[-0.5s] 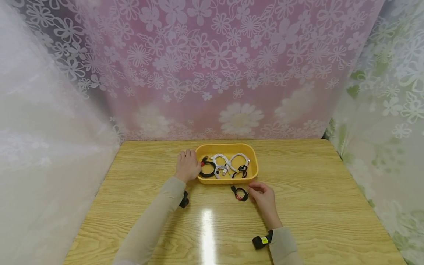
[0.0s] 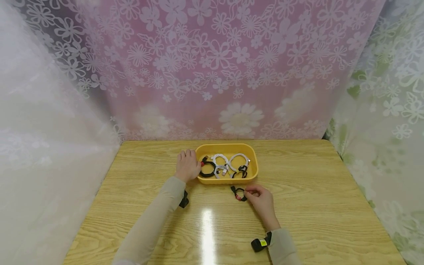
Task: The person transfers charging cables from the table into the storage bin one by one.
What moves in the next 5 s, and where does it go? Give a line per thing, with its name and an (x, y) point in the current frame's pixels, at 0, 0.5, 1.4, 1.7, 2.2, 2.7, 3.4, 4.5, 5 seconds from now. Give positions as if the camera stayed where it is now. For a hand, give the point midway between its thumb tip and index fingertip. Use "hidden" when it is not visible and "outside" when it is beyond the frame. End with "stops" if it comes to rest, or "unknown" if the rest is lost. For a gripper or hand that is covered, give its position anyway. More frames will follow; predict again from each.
small coiled black cable with red tie: (240, 194) (240, 194) (241, 195) (240, 198) (239, 198) (238, 196) (235, 183) (222, 169) (218, 169)
right hand: (249, 190) (249, 191) (250, 192) (249, 195) (248, 195) (247, 192) (244, 180) (231, 165) (225, 165)

